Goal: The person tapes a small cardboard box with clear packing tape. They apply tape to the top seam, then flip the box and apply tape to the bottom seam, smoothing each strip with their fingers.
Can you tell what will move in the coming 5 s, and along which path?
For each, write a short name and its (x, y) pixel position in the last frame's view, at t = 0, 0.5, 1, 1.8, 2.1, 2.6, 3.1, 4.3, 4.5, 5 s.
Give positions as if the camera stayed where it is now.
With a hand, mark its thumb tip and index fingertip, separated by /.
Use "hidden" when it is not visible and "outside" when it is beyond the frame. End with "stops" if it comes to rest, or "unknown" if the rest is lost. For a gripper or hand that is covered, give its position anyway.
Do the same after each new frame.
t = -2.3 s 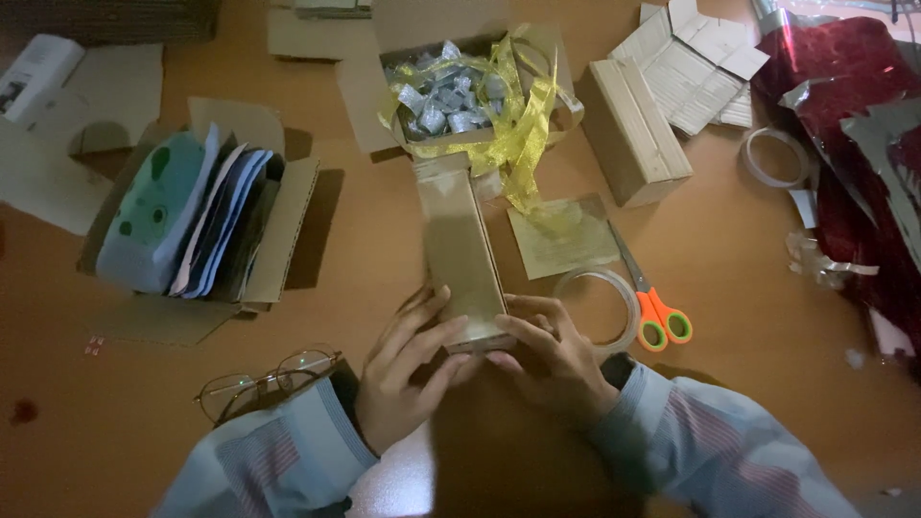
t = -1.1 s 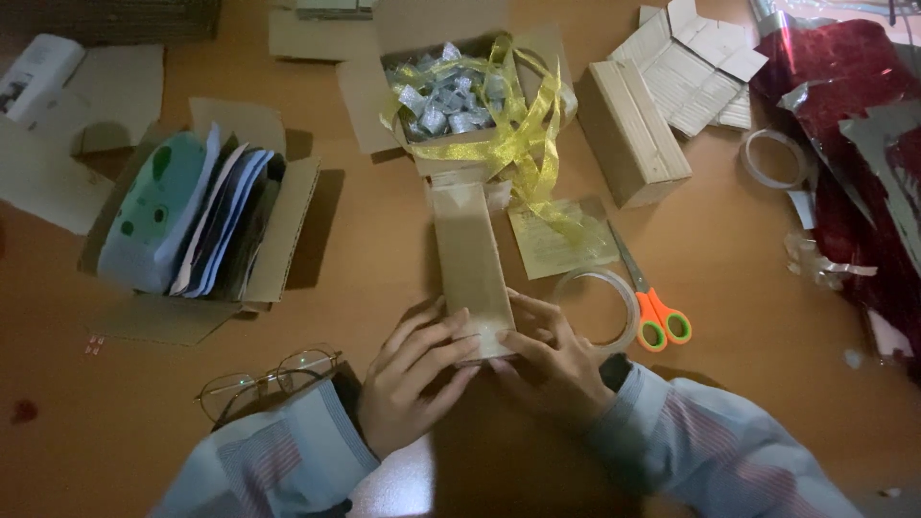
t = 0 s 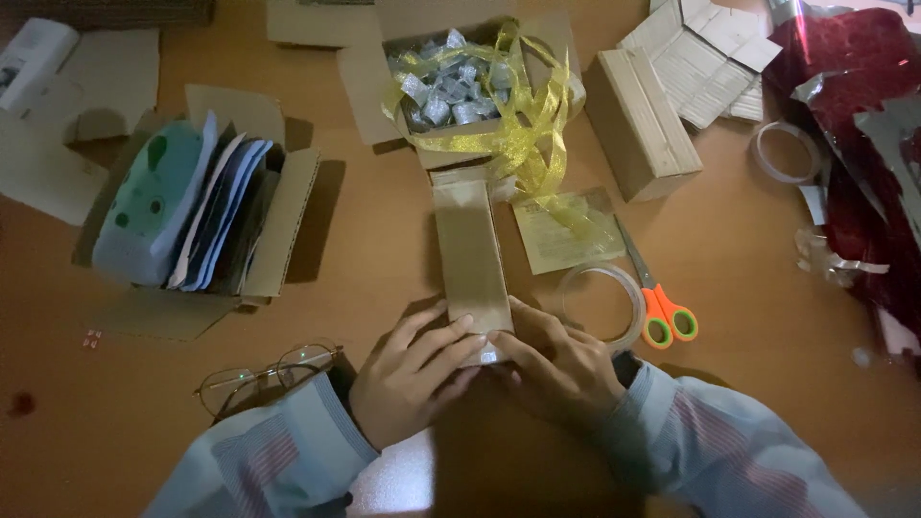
left hand: (472, 360)/(479, 339) (484, 367)/(455, 283) (486, 386)/(467, 316) (486, 387)/(468, 356) (483, 381)/(480, 363) (478, 371)/(480, 357) (478, 370)/(479, 357) (475, 368)/(477, 353) (476, 366)/(476, 353) (457, 354)/(478, 348)
right hand: (508, 350)/(498, 339) (501, 362)/(503, 341) (515, 366)/(526, 345) (505, 374)/(520, 334) (502, 371)/(517, 336) (498, 360)/(504, 340) (502, 354)/(496, 346) (507, 351)/(493, 342) (500, 357)/(493, 340) (509, 359)/(504, 333)

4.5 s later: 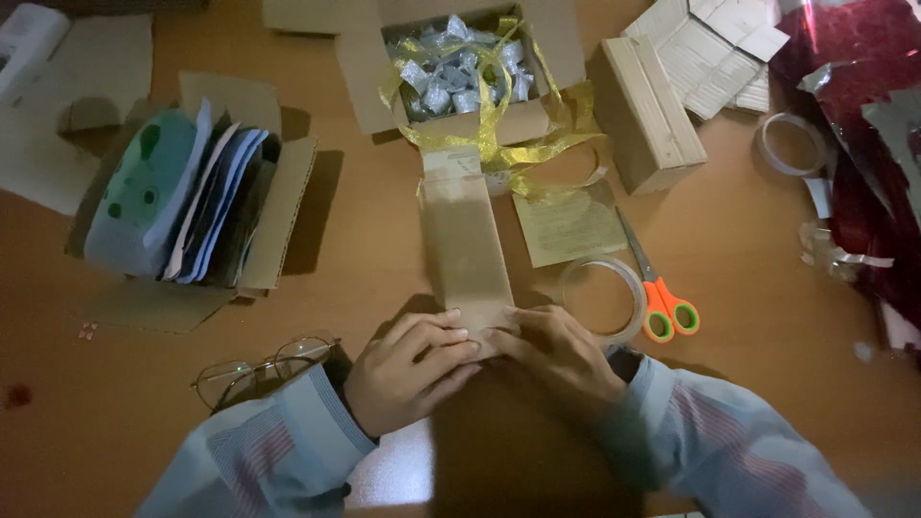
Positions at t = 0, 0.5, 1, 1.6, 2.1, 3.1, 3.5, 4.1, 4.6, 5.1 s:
left hand: (474, 363)/(474, 350) (454, 351)/(476, 345) (467, 352)/(475, 343) (481, 356)/(480, 343) (474, 367)/(471, 334) (467, 355)/(468, 320) (467, 359)/(470, 336) (470, 365)/(475, 349) (469, 361)/(476, 347) (470, 357)/(476, 349)
right hand: (498, 354)/(491, 337) (508, 356)/(503, 329) (507, 354)/(498, 339) (498, 358)/(495, 343) (496, 362)/(495, 347) (513, 347)/(520, 335) (503, 353)/(524, 311) (505, 348)/(502, 322) stops

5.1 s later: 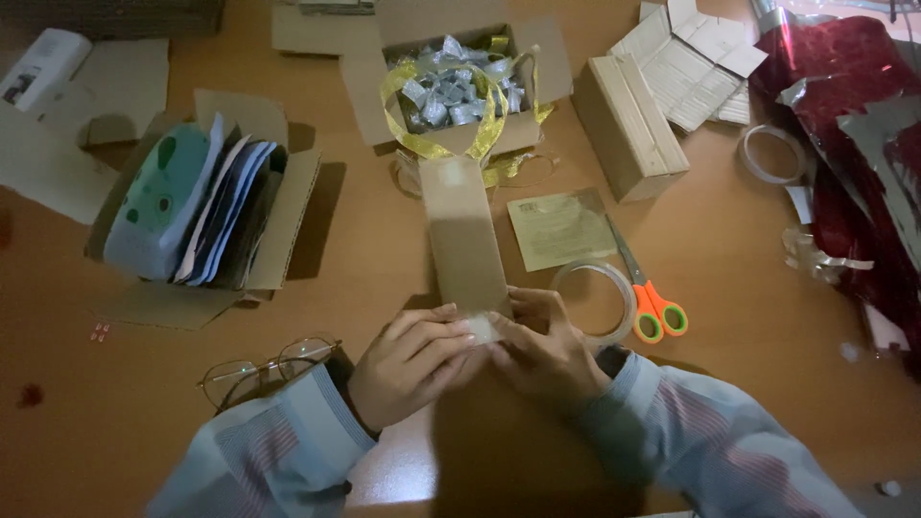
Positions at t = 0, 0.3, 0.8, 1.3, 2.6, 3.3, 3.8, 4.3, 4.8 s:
small long cardboard box: (465, 252) (465, 252) (464, 251) (461, 252) (466, 274) (481, 319) (475, 299) stops
left hand: (466, 350)/(471, 341) (465, 352)/(471, 341) (466, 351)/(474, 341) (464, 357)/(465, 348) (485, 395)/(467, 357) (495, 425)/(453, 346) (489, 407)/(462, 354) (487, 401)/(470, 358) (483, 395)/(473, 369)
right hand: (493, 343)/(491, 318) (485, 347)/(492, 315) (491, 343)/(493, 317) (492, 344)/(492, 320) (504, 377)/(521, 344) (505, 390)/(499, 319) (498, 371)/(496, 323) (504, 363)/(499, 327) (497, 375)/(497, 338)

